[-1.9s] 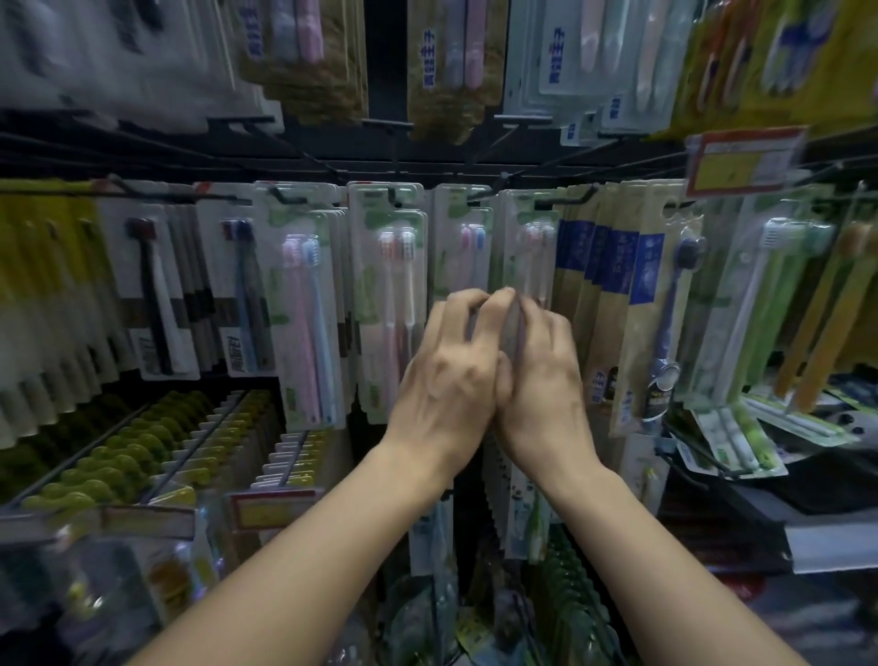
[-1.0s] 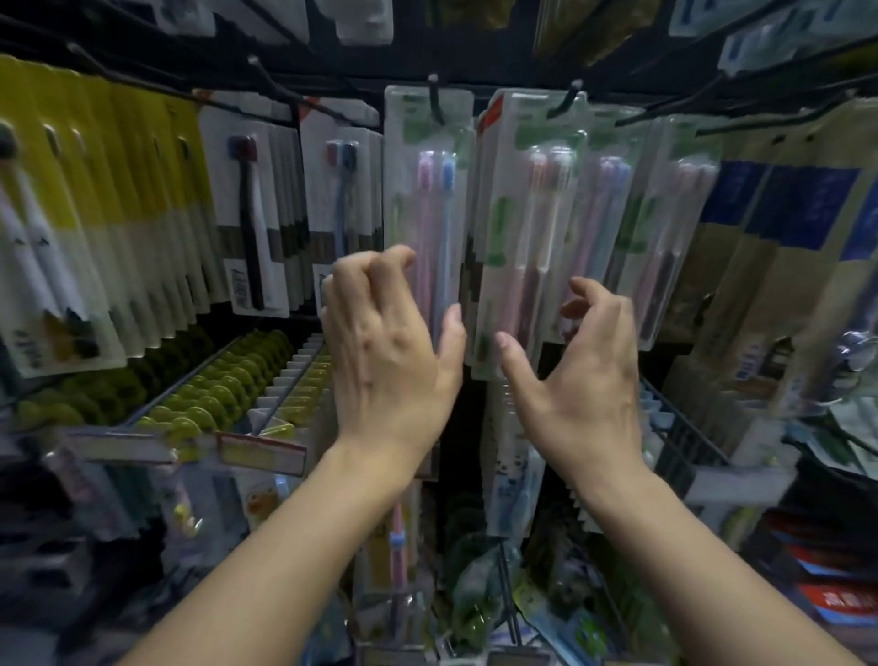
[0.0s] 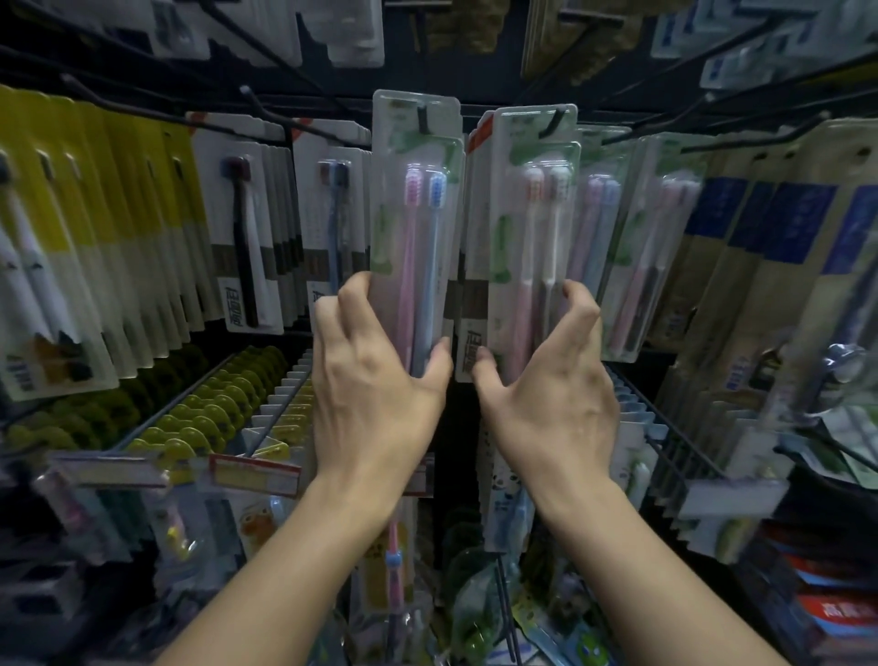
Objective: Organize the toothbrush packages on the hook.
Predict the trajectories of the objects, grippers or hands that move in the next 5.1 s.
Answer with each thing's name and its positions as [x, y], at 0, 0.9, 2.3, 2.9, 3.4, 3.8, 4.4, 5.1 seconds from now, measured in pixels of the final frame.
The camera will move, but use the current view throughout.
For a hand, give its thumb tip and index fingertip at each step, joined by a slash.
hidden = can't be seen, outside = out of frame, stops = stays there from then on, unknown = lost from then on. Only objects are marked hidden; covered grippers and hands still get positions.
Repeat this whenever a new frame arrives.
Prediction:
green pack of pink and blue toothbrushes: [414, 240] [482, 238] [632, 252] [632, 247] [618, 238] [601, 234] stops
green pack of pink and gray toothbrushes: [532, 250] [604, 254] [746, 276] [737, 266] [702, 251] [678, 246] [672, 247] [667, 249]
left hand: [441, 339]/[367, 281] [474, 350]/[392, 272] [622, 359]/[543, 281] [648, 353]/[608, 253] [641, 342]/[635, 251] [632, 331]/[623, 247] [621, 342]/[625, 261] [630, 362]/[613, 285]
right hand: [483, 349]/[568, 287] [532, 361]/[632, 291] [670, 379]/[773, 313] [659, 369]/[738, 286] [637, 350]/[691, 273] [625, 337]/[671, 260] [618, 345]/[668, 262] [612, 361]/[654, 281]

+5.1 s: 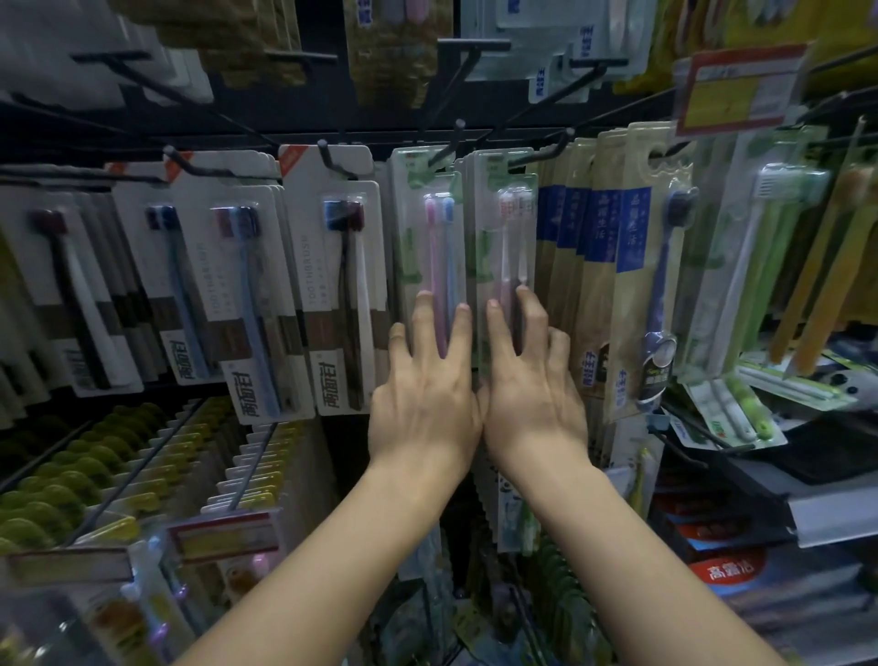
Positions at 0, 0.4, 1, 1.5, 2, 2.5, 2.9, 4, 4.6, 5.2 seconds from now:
white pack with blue toothbrush: [243, 286] [243, 286] [243, 286] [243, 286] [250, 283] [246, 296] [228, 307] [188, 307] [43, 294] outside
white pack with black and white toothbrushes: [338, 279] [338, 279] [338, 279] [338, 279] [344, 276] [339, 274] [339, 274] [313, 251] [225, 254] [94, 297]
left hand: [479, 374]/[461, 298] [475, 386]/[454, 337] [394, 391]/[386, 381] [275, 379]/[227, 353] [294, 368]/[214, 329] [264, 384]/[205, 330] [275, 371]/[200, 344] [243, 404]/[132, 370] [100, 420]/outside outside
right hand: [476, 372]/[500, 290] [489, 384]/[503, 302] [444, 382]/[456, 333] [351, 373]/[405, 316] [339, 362]/[402, 316] [334, 370]/[394, 325] [330, 379]/[392, 313] [309, 381]/[376, 316] [270, 391]/[324, 311] [164, 415]/[208, 317]

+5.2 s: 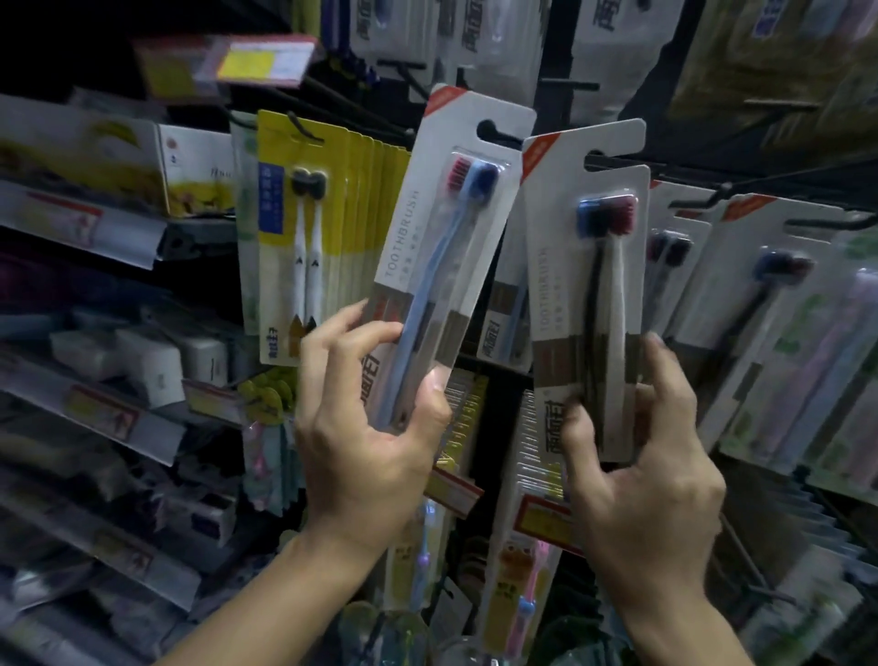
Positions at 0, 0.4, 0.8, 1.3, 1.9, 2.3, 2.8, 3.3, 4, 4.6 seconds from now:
white pack with blue toothbrush: [439, 268] [384, 268] [386, 271] [397, 269] [414, 266] [421, 245] [443, 245] [447, 242] [446, 245] [448, 255]
white pack with black and white toothbrushes: [587, 295] [555, 302] [556, 308] [555, 308] [537, 300] [521, 283] [520, 276] [529, 268] stops
left hand: [430, 367]/[392, 333] [393, 359]/[355, 330] [395, 355]/[358, 331] [411, 347]/[376, 325] [425, 338]/[391, 317] [432, 334]/[420, 254] [445, 311]/[441, 240] [449, 312]/[445, 242] [440, 328]/[431, 265] [453, 338]/[437, 274]
right hand: [581, 407]/[655, 338] [563, 390]/[617, 330] [555, 391]/[609, 337] [548, 392]/[605, 339] [510, 410]/[552, 320] [508, 379]/[510, 294] [503, 346]/[510, 273] [499, 344]/[519, 280] [490, 343]/[533, 291] [486, 346]/[528, 302]

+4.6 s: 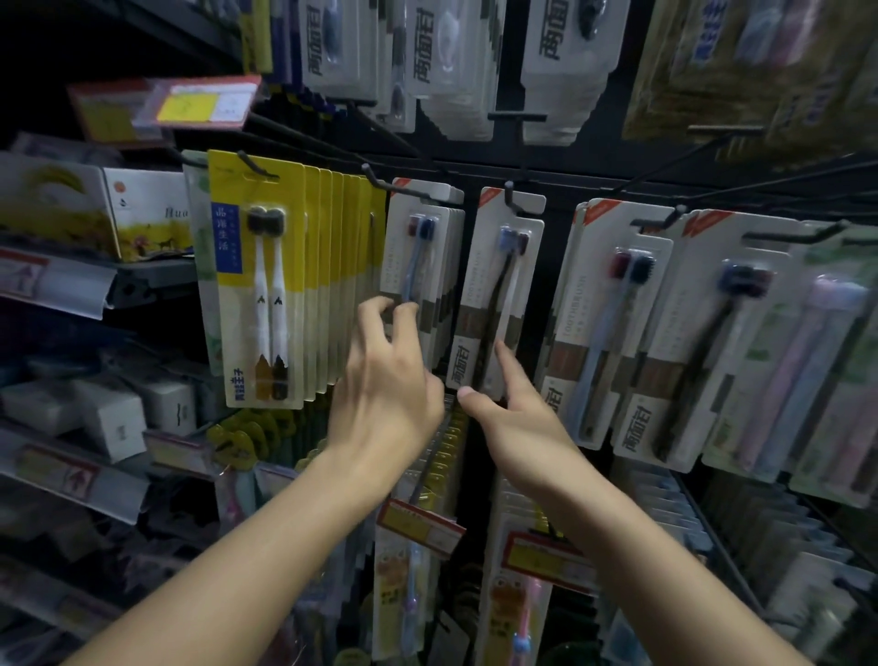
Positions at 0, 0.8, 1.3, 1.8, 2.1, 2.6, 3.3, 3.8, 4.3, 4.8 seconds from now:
white pack with blue toothbrush: [604, 325] [604, 325] [604, 325] [608, 323] [611, 328] [612, 346] [590, 331] [583, 319] [610, 313] [678, 309]
white pack with black and white toothbrushes: [702, 341] [702, 341] [702, 341] [697, 340] [705, 344] [714, 353] [723, 351] [729, 352] [753, 364] [806, 346]
left hand: [427, 367]/[405, 303] [592, 371]/[574, 327] [624, 374]/[562, 321] [611, 373]/[564, 351] [577, 375]/[573, 353] [591, 370]/[564, 338] [593, 389]/[539, 330] [577, 392]/[520, 330] [577, 407]/[518, 332] [640, 417]/[566, 338]
right hand: [459, 374]/[500, 325] [635, 397]/[631, 378] [683, 430]/[753, 393] [672, 411]/[717, 395] [686, 415]/[728, 394] [683, 426]/[752, 395] [694, 430]/[768, 392] [702, 440]/[772, 403] [724, 450]/[795, 417] [756, 455]/[840, 417]

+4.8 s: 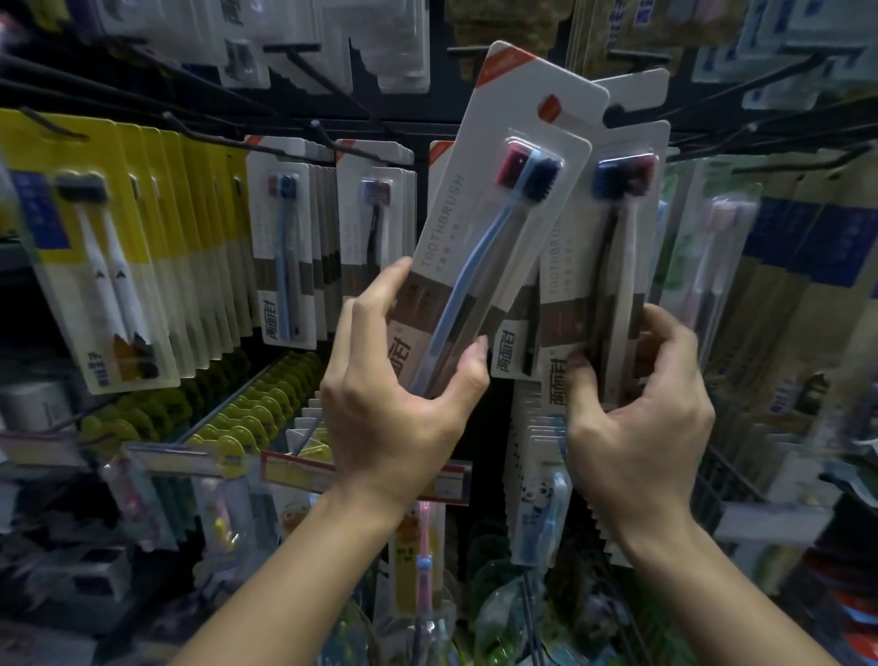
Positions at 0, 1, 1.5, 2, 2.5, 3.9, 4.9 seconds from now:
white pack with blue toothbrush: [487, 231] [635, 269] [647, 272] [635, 271] [641, 275] [632, 267] [544, 268]
white pack with black and white toothbrushes: [604, 254] [718, 303] [756, 298] [758, 302] [779, 297] [777, 291] [655, 272]
left hand: [470, 335]/[396, 271] [632, 356]/[549, 290] [648, 357]/[560, 294] [643, 356]/[553, 295] [648, 362]/[557, 300] [650, 329]/[560, 286] [557, 357]/[478, 293]
right hand: [578, 356]/[639, 313] [696, 383]/[748, 333] [745, 390]/[787, 347] [754, 385]/[785, 336] [764, 372]/[804, 329] [744, 366]/[787, 327] [633, 378]/[680, 331]

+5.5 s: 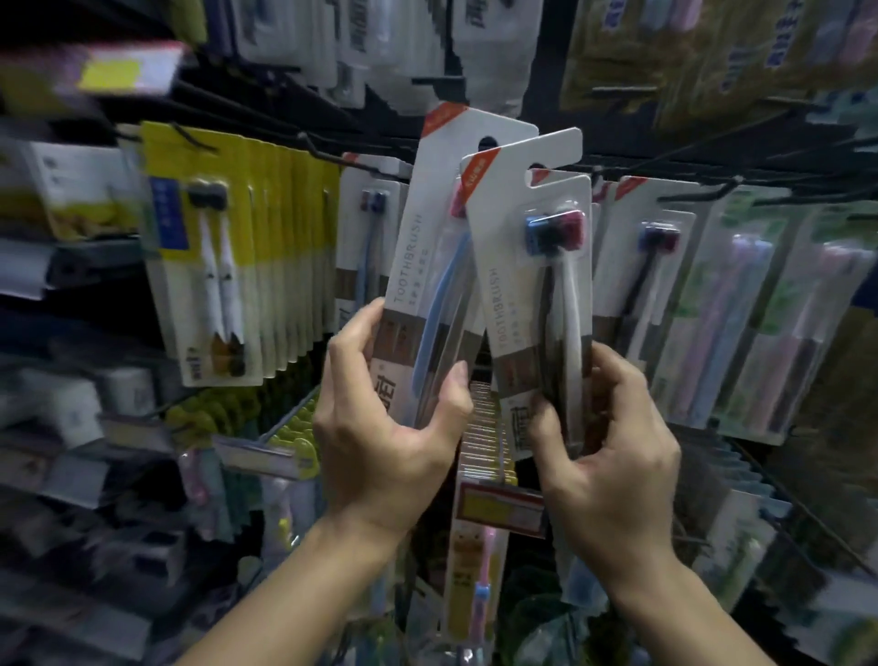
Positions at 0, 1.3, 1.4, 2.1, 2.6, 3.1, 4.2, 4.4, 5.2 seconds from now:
white pack with blue toothbrush: [432, 275] [319, 265] [318, 262] [324, 267] [342, 257] [360, 253] [365, 246] [363, 244] [374, 257]
white pack with black and white toothbrushes: [535, 295] [473, 288] [472, 292] [466, 295] [447, 287] [450, 271] [451, 266] [451, 266] [467, 266]
left hand: [456, 358]/[380, 304] [348, 326]/[271, 302] [345, 326]/[270, 302] [348, 319]/[280, 294] [363, 311]/[295, 275] [377, 301]/[327, 272] [384, 303]/[326, 251] [383, 312]/[322, 247] [472, 346]/[451, 298]
right hand: [542, 402]/[587, 347] [480, 364]/[529, 308] [479, 365]/[529, 309] [472, 365]/[523, 310] [443, 354]/[490, 294] [434, 328]/[486, 273] [432, 323]/[489, 257] [432, 323]/[496, 252] [576, 360]/[603, 345]

